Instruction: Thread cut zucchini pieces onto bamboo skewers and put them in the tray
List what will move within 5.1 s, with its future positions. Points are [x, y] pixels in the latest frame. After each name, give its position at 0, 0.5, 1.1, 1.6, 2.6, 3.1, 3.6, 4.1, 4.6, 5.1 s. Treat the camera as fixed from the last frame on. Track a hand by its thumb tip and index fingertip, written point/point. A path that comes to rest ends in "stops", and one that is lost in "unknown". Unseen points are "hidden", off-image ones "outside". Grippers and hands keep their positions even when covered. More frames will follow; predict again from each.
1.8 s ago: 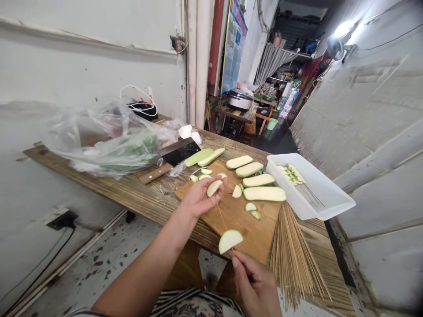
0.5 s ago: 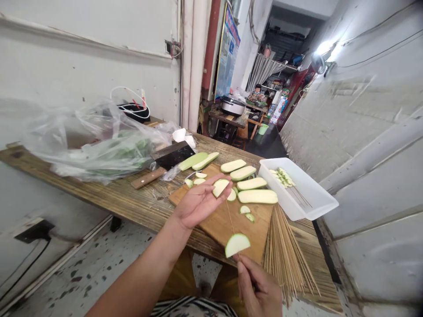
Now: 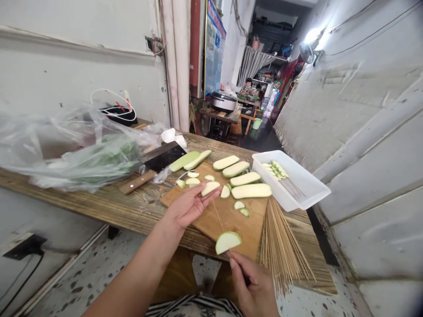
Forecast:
bamboo skewer with a zucchini slice: [227, 240] [227, 240] [228, 241] [228, 242] [229, 242] [230, 244] [228, 248] [232, 248] stops
half-moon zucchini slice: [210, 188] [210, 190] [211, 192] [214, 193] [219, 191] [218, 192] [219, 196] [225, 200] [227, 202] [230, 201]
left hand: [206, 185]/[211, 180] [206, 187]/[210, 183] [209, 187]/[214, 183] [213, 187]/[218, 184] [218, 180]/[229, 180] [218, 185]/[226, 180] [219, 188]/[226, 186] [225, 191]/[231, 191] [225, 193]/[233, 193] [228, 192]/[235, 193]
right hand: [233, 264]/[225, 255] [233, 262]/[225, 253] [234, 263]/[226, 254] [234, 264]/[224, 253] [234, 262]/[223, 257] [236, 267]/[222, 261] [234, 270]/[221, 265] [238, 270]/[225, 261] stops

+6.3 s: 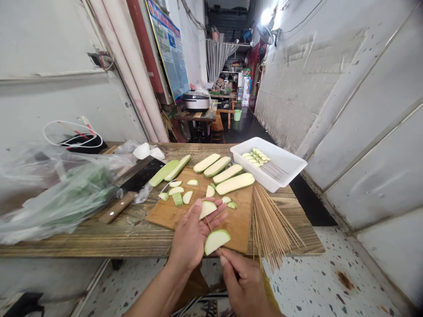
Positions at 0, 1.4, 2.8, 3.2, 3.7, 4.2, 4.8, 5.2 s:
bamboo skewer with a zucchini slice: [216, 240] [227, 230] [242, 226] [225, 236] [215, 246] [216, 246] stops
half-moon zucchini slice: [208, 209] [223, 215] [239, 213] [221, 223] [209, 233] stops
half-moon zucchini slice: [187, 197] [187, 197] [192, 201] [193, 196] [190, 206] [191, 206] [192, 207] [194, 206]
left hand: [203, 200]/[212, 200] [201, 201]/[218, 197] [193, 203]/[194, 203] [192, 192]/[192, 186] [191, 201]/[197, 196] [192, 200]/[198, 197] stops
right hand: [224, 261]/[211, 263] [234, 247]/[223, 250] [247, 242]/[240, 236] [232, 253]/[223, 248] [224, 262]/[214, 264] stops

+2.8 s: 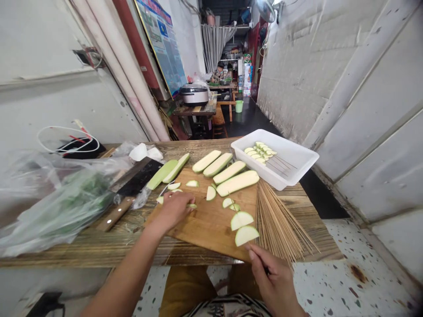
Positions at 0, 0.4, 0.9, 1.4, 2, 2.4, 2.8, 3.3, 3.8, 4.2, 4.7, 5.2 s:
bamboo skewer with a zucchini slice: [246, 235] [227, 249] [216, 260] [216, 261] [219, 263] [219, 262] [220, 262] [219, 259] [220, 259] [221, 258] [221, 261] [221, 266]
half-moon zucchini slice: [241, 220] [221, 233] [208, 245] [209, 246] [210, 248] [211, 247] [212, 246] [213, 243] [214, 243] [215, 241] [214, 244] [214, 248]
half-moon zucchini slice: [191, 205] [189, 202] [185, 215] [186, 215] [187, 216] [189, 215] [193, 216] [195, 216] [198, 218] [199, 216] [198, 219] [197, 222]
left hand: [192, 207]/[193, 207] [187, 198]/[188, 190] [187, 208]/[194, 202] [189, 207]/[195, 203] [190, 208]/[196, 205] [190, 208]/[194, 207] [195, 208]/[199, 209] [197, 209]/[202, 207] [200, 211]/[206, 206] [192, 205]/[204, 202] [197, 210]/[206, 206] [191, 210]/[204, 207]
right hand: [252, 255]/[244, 247] [235, 269]/[224, 263] [225, 281]/[215, 282] [226, 281]/[217, 288] [228, 283]/[217, 282] [227, 284]/[218, 284] [227, 281]/[223, 293] [228, 278]/[220, 285] [228, 279]/[218, 280] [229, 279]/[219, 279] [229, 282]/[218, 280] [230, 286]/[217, 285]

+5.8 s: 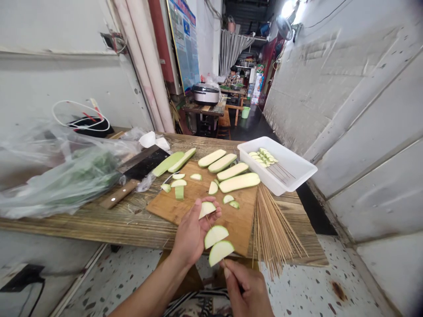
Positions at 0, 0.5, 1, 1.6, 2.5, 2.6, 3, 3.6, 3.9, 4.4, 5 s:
bamboo skewer with a zucchini slice: [220, 252] [220, 251] [223, 247] [224, 243] [237, 233] stops
half-moon zucchini slice: [215, 236] [215, 235] [219, 230] [220, 229] [233, 220] stops
half-moon zucchini slice: [207, 210] [209, 210] [214, 216] [217, 215] [228, 208] stops
left hand: [202, 199]/[212, 200] [205, 200]/[214, 201] [206, 203]/[222, 204] [212, 205]/[224, 207] [178, 198]/[183, 186] [181, 199]/[184, 186] [183, 199]/[187, 185] [186, 197]/[189, 186] stops
right hand: [226, 270]/[215, 274] [226, 269]/[218, 283] [229, 267]/[217, 270] [230, 261]/[217, 258] [242, 251]/[236, 244] [241, 252]/[235, 245] [242, 255]/[233, 247] stops

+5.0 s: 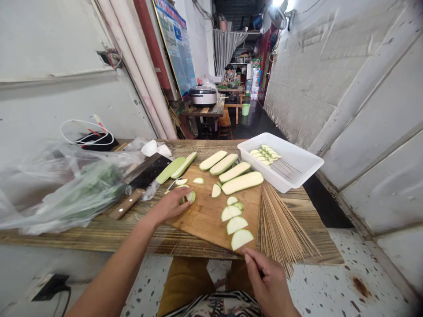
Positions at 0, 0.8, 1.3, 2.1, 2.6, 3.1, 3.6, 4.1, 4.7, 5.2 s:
bamboo skewer with a zucchini slice: [241, 239] [241, 238] [237, 242] [230, 247] stops
half-moon zucchini slice: [237, 225] [236, 225] [232, 228] [225, 232] stops
half-moon zucchini slice: [231, 212] [230, 213] [226, 216] [218, 220] stops
half-moon zucchini slice: hidden hidden [181, 188] [206, 198] [207, 198] [207, 198] [211, 200] [212, 199] [215, 202] [217, 204]
green-skinned zucchini piece: [190, 197] [187, 199] [184, 200] [180, 200] stops
left hand: [191, 201]/[193, 190] [183, 206]/[195, 194] [189, 191]/[187, 176] [203, 193]/[210, 188] [203, 193]/[210, 188] [205, 193]/[212, 188] [210, 196]/[216, 192] [210, 195]/[216, 193] [216, 197]/[221, 194] [218, 198]/[223, 197]
right hand: [247, 256]/[237, 250] [246, 258]/[239, 252] [243, 261]/[235, 253] [238, 268]/[227, 261] [239, 266]/[228, 260] [239, 266]/[229, 259] [239, 267]/[227, 263] [239, 268]/[227, 268] [240, 268]/[228, 267] [240, 268]/[231, 275]

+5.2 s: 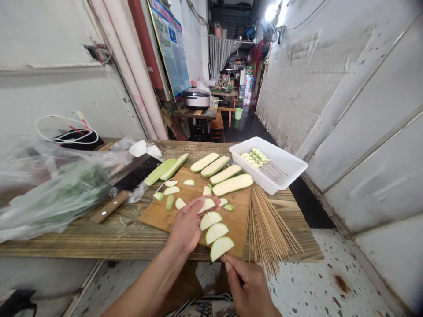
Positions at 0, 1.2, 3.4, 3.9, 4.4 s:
left hand: [208, 199]/[214, 198] [210, 203]/[215, 201] [193, 217]/[193, 227] [190, 219]/[194, 228] [194, 219]/[195, 228]

